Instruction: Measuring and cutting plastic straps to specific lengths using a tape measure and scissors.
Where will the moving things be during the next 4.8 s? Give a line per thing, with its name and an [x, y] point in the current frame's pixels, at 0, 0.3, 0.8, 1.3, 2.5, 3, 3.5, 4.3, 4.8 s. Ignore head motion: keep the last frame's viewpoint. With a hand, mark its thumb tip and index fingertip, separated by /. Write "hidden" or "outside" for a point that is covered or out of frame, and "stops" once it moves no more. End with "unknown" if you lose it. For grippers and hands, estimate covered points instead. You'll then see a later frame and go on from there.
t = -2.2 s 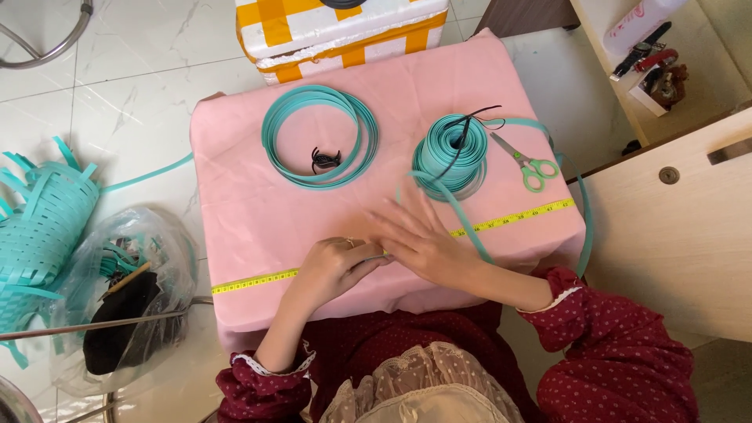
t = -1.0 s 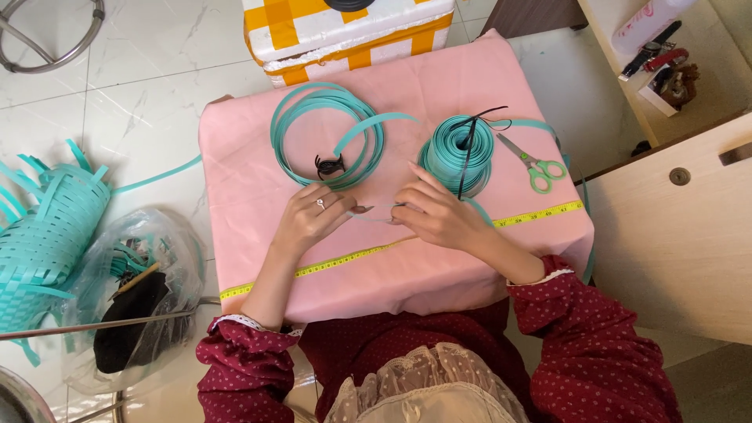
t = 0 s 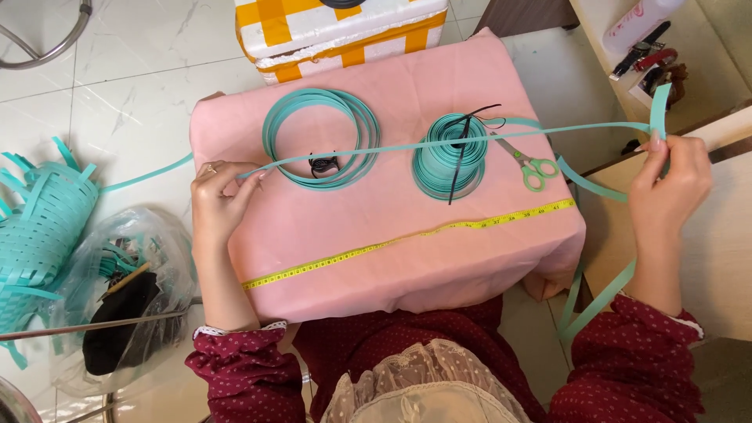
long teal plastic strapping: [435, 143] [396, 132] [352, 211] [358, 198] [360, 197] [356, 193] stops
left hand: [263, 171]/[260, 174] [274, 182]/[275, 182] [325, 203]/[329, 198] [316, 182]/[320, 160] [337, 188]/[340, 169] [333, 176]/[318, 165] stops
right hand: [664, 138]/[650, 146] [647, 132]/[630, 140] [372, 215]/[373, 220] [371, 196]/[365, 194] [364, 198]/[371, 201] [359, 194]/[349, 199] stops

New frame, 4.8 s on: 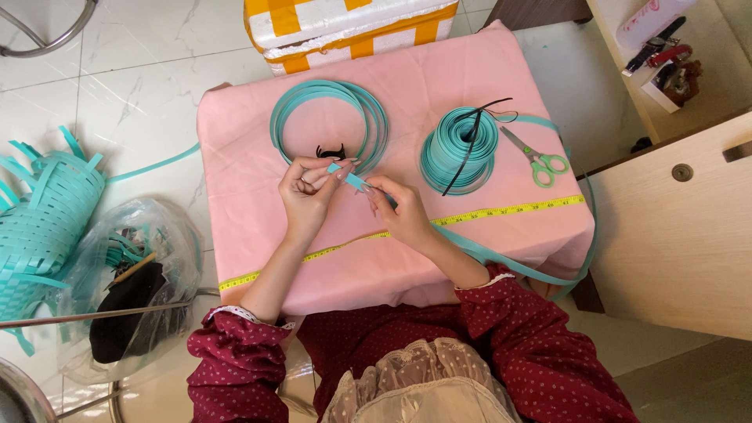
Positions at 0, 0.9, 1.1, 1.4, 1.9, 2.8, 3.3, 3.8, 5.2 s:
long teal plastic strapping: [364, 186] [359, 203] [361, 194] [352, 211] [360, 211] [377, 213] [378, 213] [378, 212] [379, 218]
left hand: [343, 170]/[331, 159] [364, 197]/[368, 187] [359, 182]/[373, 169] [357, 186]/[387, 194] [343, 184]/[338, 200] [351, 183]/[362, 207] [335, 179]/[369, 182] [340, 183]/[371, 181] [353, 189]/[376, 188]
right hand: [368, 186]/[360, 195] [363, 203]/[360, 211] [366, 196]/[359, 200] [353, 211]/[347, 219] [371, 216]/[365, 224] [426, 227]/[420, 241] [431, 229]/[423, 242] [431, 228]/[424, 242] [393, 233]/[384, 224]

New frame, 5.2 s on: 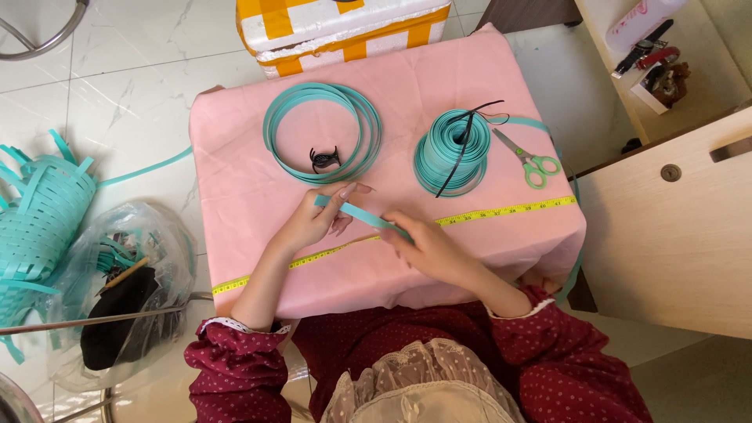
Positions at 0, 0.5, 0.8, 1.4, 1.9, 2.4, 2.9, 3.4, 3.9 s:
long teal plastic strapping: [371, 220] [356, 211] [356, 211] [353, 211] [356, 212] [357, 215] [357, 215] [356, 215] [364, 217]
left hand: [345, 190]/[368, 189] [350, 192]/[375, 194] [352, 193]/[375, 194] [348, 186]/[351, 213] [348, 195]/[369, 194] [354, 201]/[369, 194] [354, 201]/[368, 192] [352, 200]/[367, 191] [367, 205]/[363, 206]
right hand: [386, 234]/[377, 225] [364, 219]/[359, 224] [366, 217]/[361, 223] [362, 212]/[360, 223] [364, 211]/[367, 227] stops

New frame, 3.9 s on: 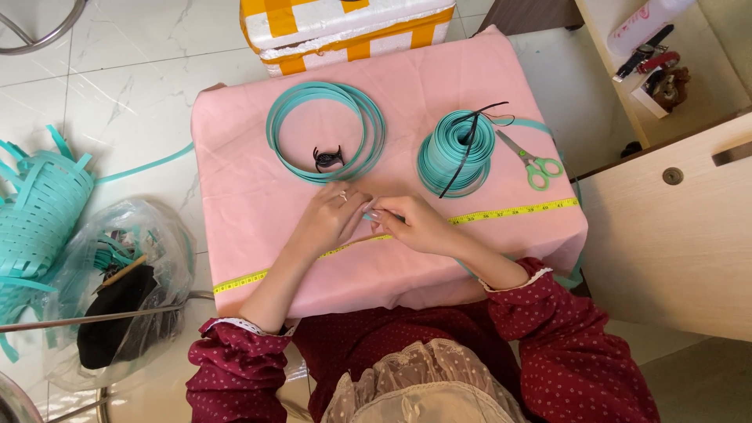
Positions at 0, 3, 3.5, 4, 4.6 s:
long teal plastic strapping: [368, 216] [409, 214] stops
right hand: [371, 212]/[372, 226] outside unknown

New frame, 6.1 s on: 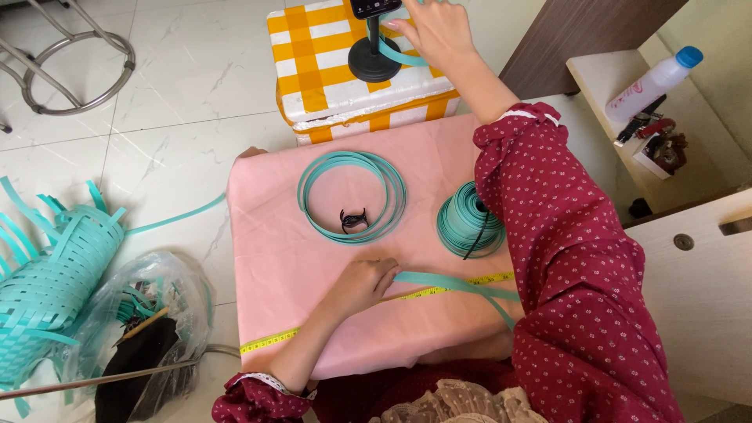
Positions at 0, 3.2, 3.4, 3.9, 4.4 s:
long teal plastic strapping: [441, 281] [446, 282] [449, 281] [488, 290] [429, 277]

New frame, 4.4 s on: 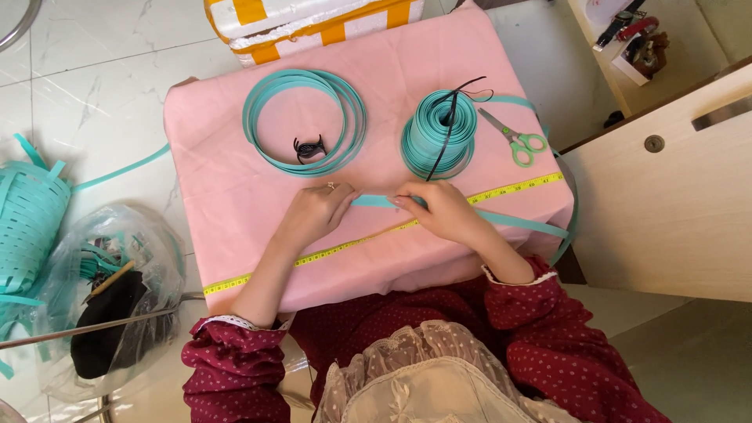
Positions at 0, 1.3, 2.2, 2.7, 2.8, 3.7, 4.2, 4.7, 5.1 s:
long teal plastic strapping: [385, 202] [395, 209] [406, 215] [396, 227] [395, 226] [409, 228] [396, 225] stops
left hand: [353, 195]/[349, 197] [355, 202]/[350, 205] [384, 217]/[377, 220] [333, 223]/[326, 231] [334, 222]/[326, 232] [376, 224]/[368, 237] [334, 221]/[324, 233] stops
right hand: [394, 200]/[393, 201] [415, 216]/[412, 213] [396, 217]/[392, 221] [423, 225]/[420, 233] [424, 223]/[421, 234] [396, 228]/[397, 235] [430, 222]/[426, 229] [431, 227]/[428, 235] [430, 228]/[427, 236]

